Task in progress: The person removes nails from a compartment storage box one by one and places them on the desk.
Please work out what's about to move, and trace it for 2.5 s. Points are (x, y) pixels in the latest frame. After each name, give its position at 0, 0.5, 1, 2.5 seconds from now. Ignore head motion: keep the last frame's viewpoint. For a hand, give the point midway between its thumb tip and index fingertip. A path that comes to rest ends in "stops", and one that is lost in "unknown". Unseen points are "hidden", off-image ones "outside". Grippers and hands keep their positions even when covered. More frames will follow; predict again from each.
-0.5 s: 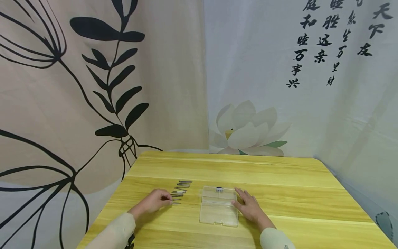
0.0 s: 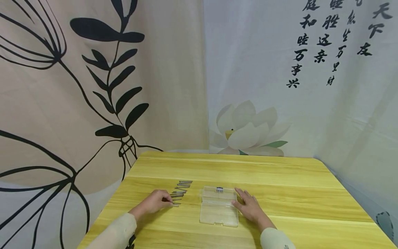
left hand: (169, 204) (169, 205) (171, 197) (156, 171)

